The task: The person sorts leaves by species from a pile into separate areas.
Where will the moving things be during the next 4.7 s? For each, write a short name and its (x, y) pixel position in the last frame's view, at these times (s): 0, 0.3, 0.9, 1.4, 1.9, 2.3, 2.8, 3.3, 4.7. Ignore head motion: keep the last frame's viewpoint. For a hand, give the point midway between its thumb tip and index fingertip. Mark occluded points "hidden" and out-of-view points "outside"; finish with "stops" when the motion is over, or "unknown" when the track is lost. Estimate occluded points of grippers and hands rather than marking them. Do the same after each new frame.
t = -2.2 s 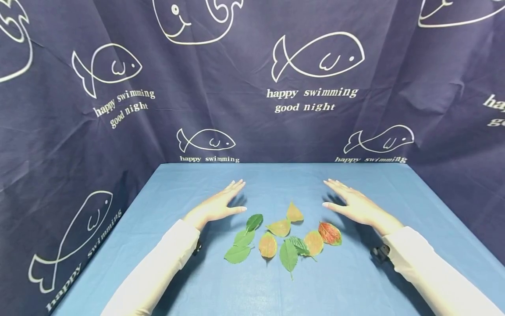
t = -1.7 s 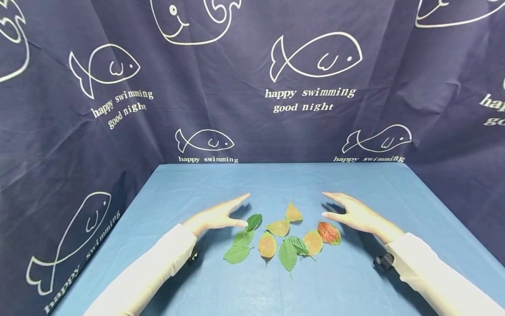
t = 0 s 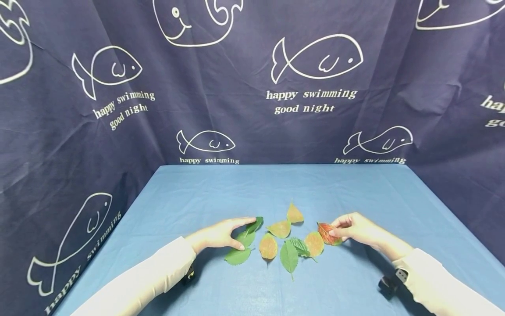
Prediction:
red-orange leaf: (329, 233) (328, 232) (325, 220) (324, 205) (323, 192) (321, 182) (321, 177) stops
right hand: (335, 234) (333, 232) (330, 220) (329, 204) (327, 190) (325, 181) (325, 174) stops

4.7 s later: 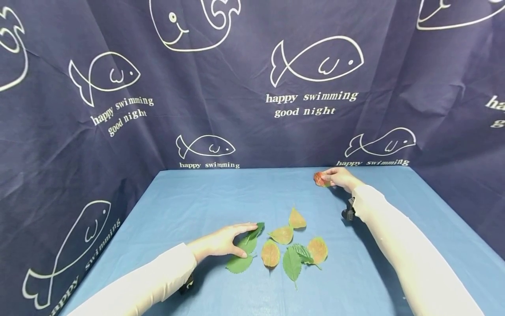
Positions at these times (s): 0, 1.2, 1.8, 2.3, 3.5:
right hand: (327, 176) (335, 170) (331, 166) (327, 172) (325, 206)

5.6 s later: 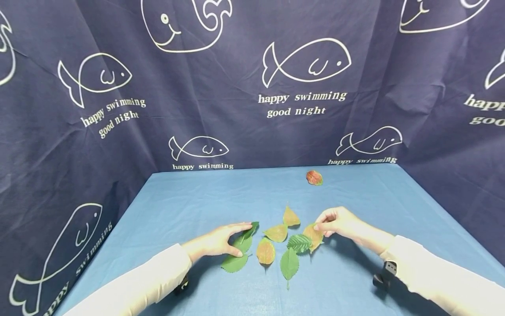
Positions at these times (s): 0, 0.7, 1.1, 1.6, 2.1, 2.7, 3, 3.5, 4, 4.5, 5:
yellow-orange leaf: (313, 236) (316, 221) (321, 210) (328, 200) (332, 188) (337, 178) (335, 177) (335, 176) (335, 176) (335, 176) (331, 177)
dark green ribbed leaf: (299, 243) (300, 235) (297, 231) (297, 236) stops
right hand: (320, 230) (326, 215) (332, 206) (337, 197) (343, 185) (348, 177) (347, 175) stops

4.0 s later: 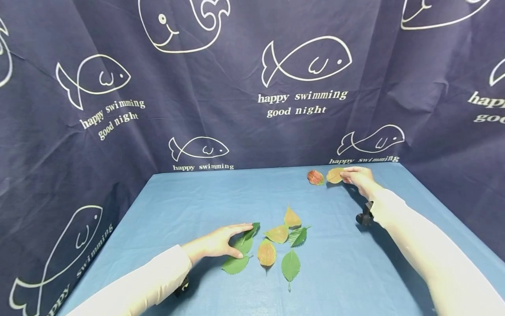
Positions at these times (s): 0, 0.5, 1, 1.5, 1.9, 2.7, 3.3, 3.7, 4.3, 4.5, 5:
right hand: (346, 173) (345, 172) (344, 174) (342, 175) (348, 171) (337, 168) (324, 172) (318, 175) (308, 181) (306, 183) (300, 191)

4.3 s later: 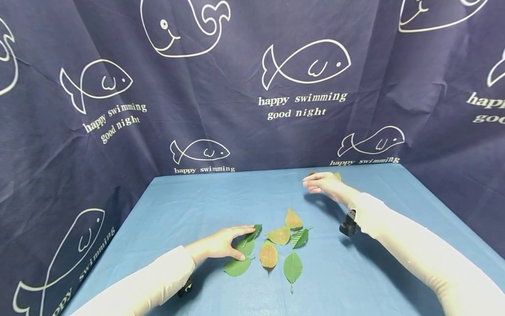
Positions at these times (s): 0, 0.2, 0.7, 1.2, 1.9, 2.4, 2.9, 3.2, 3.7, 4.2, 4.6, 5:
pointed yellow leaf: (294, 219) (294, 219) (294, 219) (294, 219) (294, 219) (295, 222) (292, 219) (290, 213) (294, 205) (297, 196) (300, 185) (302, 182)
right hand: (309, 182) (307, 185) (301, 192) (298, 204) (298, 214) (300, 216) (299, 212) (299, 208) (302, 201) (306, 192) (312, 181) (314, 179)

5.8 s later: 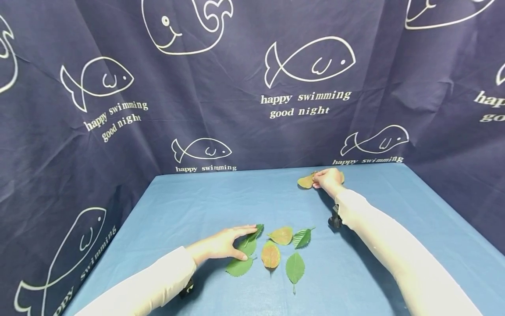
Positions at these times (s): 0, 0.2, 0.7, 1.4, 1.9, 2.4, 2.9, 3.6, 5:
right hand: (319, 178) (320, 178) (323, 175) (323, 173) (317, 174) (304, 182) (294, 203) (292, 215) (288, 230)

